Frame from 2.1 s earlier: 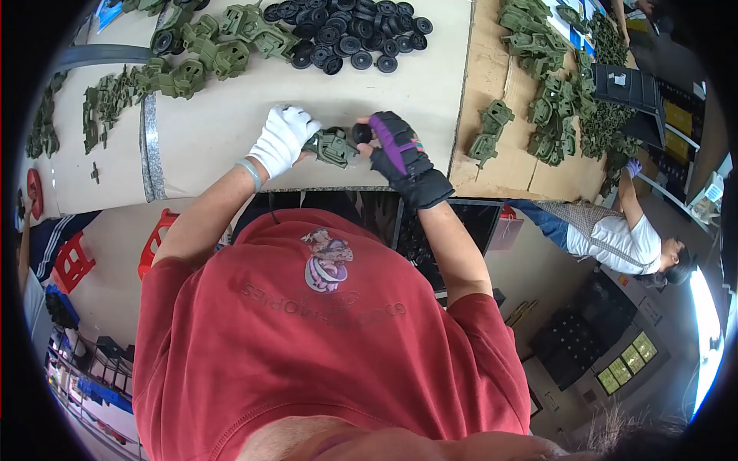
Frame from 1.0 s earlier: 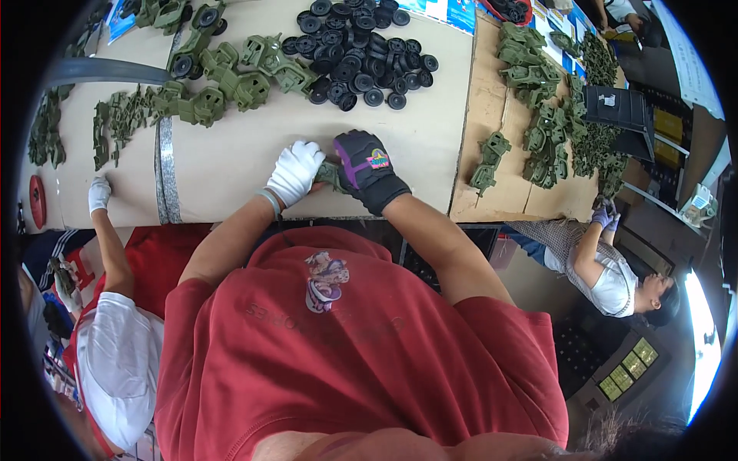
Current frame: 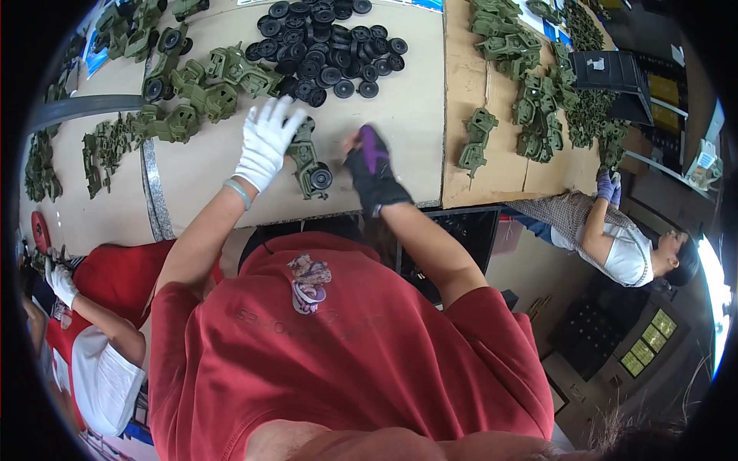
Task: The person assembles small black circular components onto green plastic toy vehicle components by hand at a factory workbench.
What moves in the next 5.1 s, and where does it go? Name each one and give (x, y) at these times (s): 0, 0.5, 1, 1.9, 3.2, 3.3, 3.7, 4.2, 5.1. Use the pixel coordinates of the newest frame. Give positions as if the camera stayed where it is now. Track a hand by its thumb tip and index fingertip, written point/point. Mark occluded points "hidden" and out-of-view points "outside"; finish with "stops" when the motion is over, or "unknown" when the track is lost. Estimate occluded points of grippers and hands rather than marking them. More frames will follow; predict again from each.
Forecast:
green toy vehicle body: (476, 141) (476, 141) (476, 141) (476, 141) (487, 138) (466, 133) (309, 151) (317, 153) (325, 160)
black toy wheel: (321, 179) (331, 183) (329, 188) (329, 198) hidden hidden hidden hidden hidden
black toy wheel: hidden (358, 124) (323, 134) hidden hidden hidden hidden hidden hidden
black toy wheel: hidden hidden hidden hidden hidden hidden hidden (374, 110) (374, 160)
left hand: (282, 155)/(305, 115) (328, 168)/(293, 135) (323, 171)/(293, 131) (332, 185)/(299, 140) (221, 61)/(220, 45) (288, 115)/(291, 91) (316, 168)/(298, 145) (310, 175)/(304, 150) (316, 176)/(312, 147)
right hand: (345, 143)/(352, 141) (351, 135)/(362, 116) (330, 146)/(318, 123) (308, 121)/(314, 111) (469, 148)/(489, 142) (446, 145)/(466, 137) (370, 104)/(384, 83) (371, 123)/(379, 103) (369, 173)/(376, 149)

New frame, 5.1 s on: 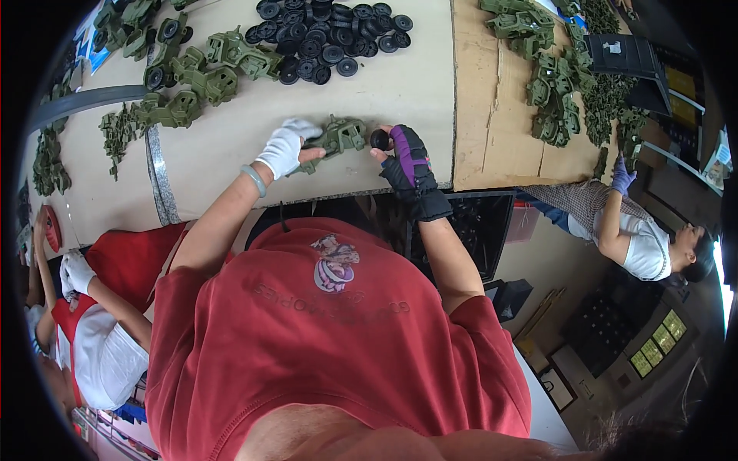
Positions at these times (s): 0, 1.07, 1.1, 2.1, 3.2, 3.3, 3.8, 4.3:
green toy vehicle body: (330, 141) (328, 150) (329, 150) (332, 148) (342, 142) (333, 137) (322, 142) (326, 157)
black toy wheel: (379, 139) hidden hidden hidden (408, 102) (405, 102) (346, 130) (337, 147)
left hand: (321, 158)/(317, 129) (332, 169)/(319, 139) (332, 168)/(319, 139) (337, 176)/(325, 149) (323, 148)/(335, 118) (313, 150)/(318, 121) (308, 160)/(303, 143) (312, 166)/(310, 150)
right hand: (374, 152)/(381, 128) (347, 124)/(348, 105) (339, 123)/(338, 107) (339, 109)/(347, 97) (410, 112)/(415, 94) (406, 112)/(411, 94) (353, 141)/(341, 116) (341, 159)/(338, 136)

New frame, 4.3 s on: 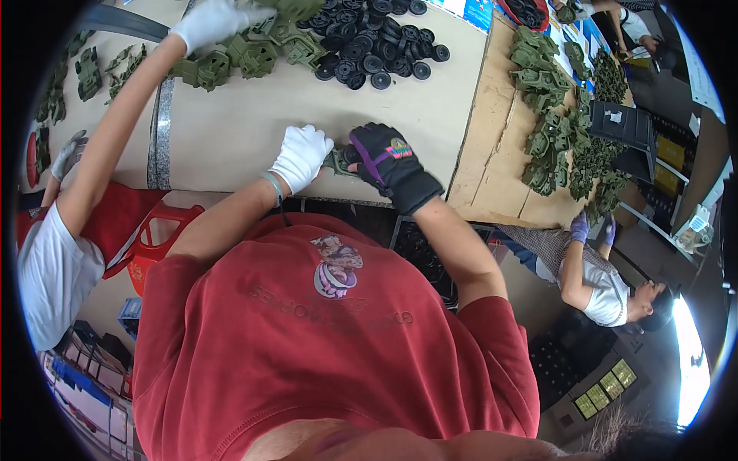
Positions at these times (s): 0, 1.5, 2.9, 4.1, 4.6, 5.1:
green toy vehicle body: (337, 160) (337, 160) (330, 146) (321, 162) (320, 144) (337, 153)
black toy wheel: (352, 153) hidden (349, 140) hidden (323, 123) (333, 127)
black toy wheel: hidden hidden hidden (382, 81) (379, 79) (382, 117)
left hand: (319, 166)/(321, 149) (320, 170)/(325, 145) (326, 176)/(321, 121) (325, 184)/(327, 144) (340, 172)/(313, 134) (316, 147)/(346, 100)
right hand: (353, 166)/(355, 143) (352, 114)/(357, 112) (350, 154)/(349, 127) (320, 136)/(318, 123) (374, 101)/(378, 83) (383, 127)/(387, 121)

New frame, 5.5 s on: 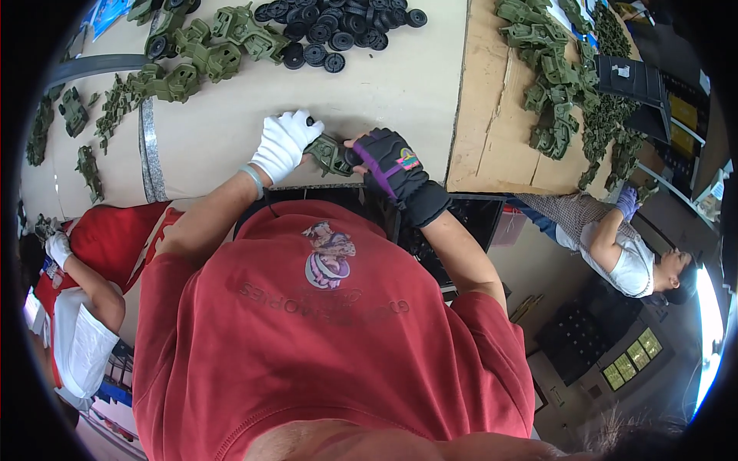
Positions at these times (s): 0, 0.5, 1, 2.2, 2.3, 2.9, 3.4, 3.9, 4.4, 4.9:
green toy vehicle body: hidden hidden hidden hidden hidden (542, 103) (432, 98) (411, 123) stops
bunch of green toy vehicle bodies: (544, 69) (544, 69) (544, 69) (544, 69) (544, 69) (544, 69) (544, 69) (544, 69) (549, 66) (477, 82)
left hand: (303, 154)/(317, 124) (305, 154)/(318, 124) (313, 157)/(321, 136) (147, 1)/(144, 2) (151, 21)/(141, 16) (208, 112)/(208, 93) (372, 107)/(373, 71) (480, 29)/(503, 2) (503, 46)/(530, 18) (419, 81)/(404, 69)
right hand: (357, 168)/(349, 143) (354, 161)/(353, 134) (342, 137)/(351, 130) (428, 141)/(434, 134) (463, 132)/(478, 124) (556, 104)/(564, 99) (484, 92)/(495, 77) (543, 123)/(558, 122) (560, 97)/(568, 94) (492, 107)/(509, 82)

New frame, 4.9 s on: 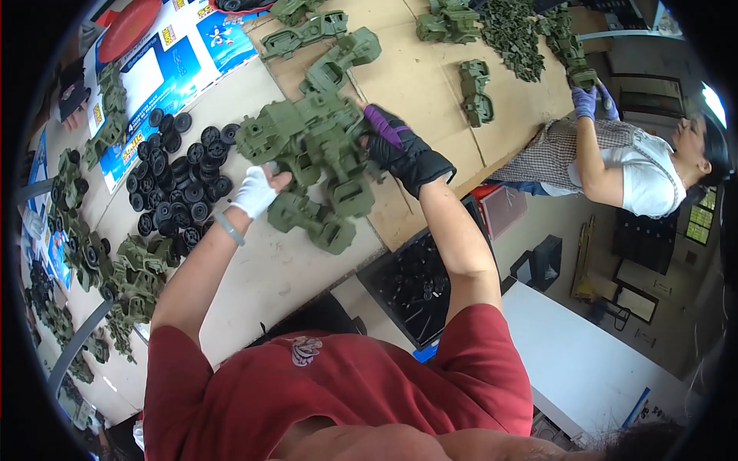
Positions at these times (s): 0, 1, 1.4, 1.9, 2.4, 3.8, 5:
green toy vehicle body: hidden (413, 149) (254, 278) (243, 290) (237, 277) (241, 282) (260, 296)
black toy wheel: hidden hidden hidden hidden hidden (242, 184) (261, 294)
left hand: (288, 176)/(273, 172) (288, 235)/(260, 198) (266, 281)/(251, 257) (243, 297)/(222, 277) (231, 286)/(228, 267) (246, 299)/(226, 279) (248, 294)/(249, 287)
right hand: (368, 138)/(362, 98) (414, 172)/(414, 153) (289, 319)/(272, 294) (205, 147)/(215, 134) (227, 199)/(211, 187) (249, 188)/(240, 176) (275, 299)/(252, 287)

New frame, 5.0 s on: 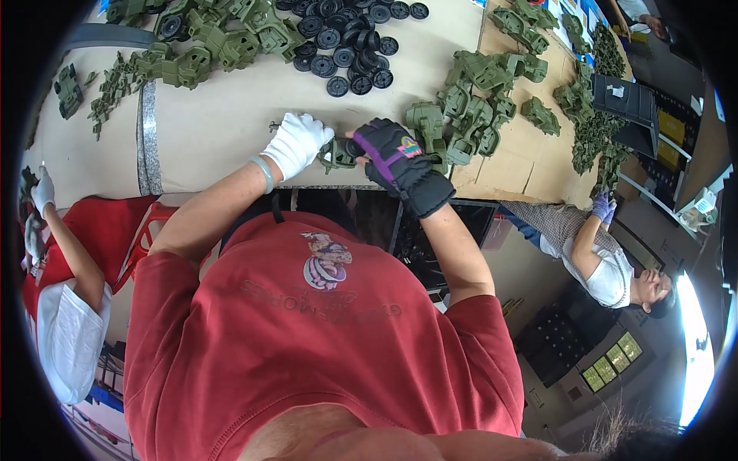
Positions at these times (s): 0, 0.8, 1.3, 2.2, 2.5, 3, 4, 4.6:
green toy vehicle body: (325, 150) (324, 151) (322, 149) (306, 125) (300, 134) (304, 135) (303, 156) (297, 150)
black toy wheel: (353, 148) hidden hidden (328, 162) (308, 175) (313, 174) (315, 184) (307, 175)
black toy wheel: hidden hidden hidden (348, 105) (349, 107) (314, 121) hidden hidden
left hand: (316, 140)/(321, 136) (319, 144)/(322, 138) (317, 148)/(318, 137) (323, 130)/(271, 105) (314, 143)/(283, 107) (320, 143)/(286, 104) (324, 165)/(304, 124) (308, 149)/(289, 109)
right hand: (361, 161)/(353, 135) (338, 131)/(336, 124) (327, 139)/(330, 126) (362, 116)/(363, 103) (364, 121)/(364, 101) (316, 133)/(309, 110) (287, 115)/(287, 104) (276, 115)/(275, 105)

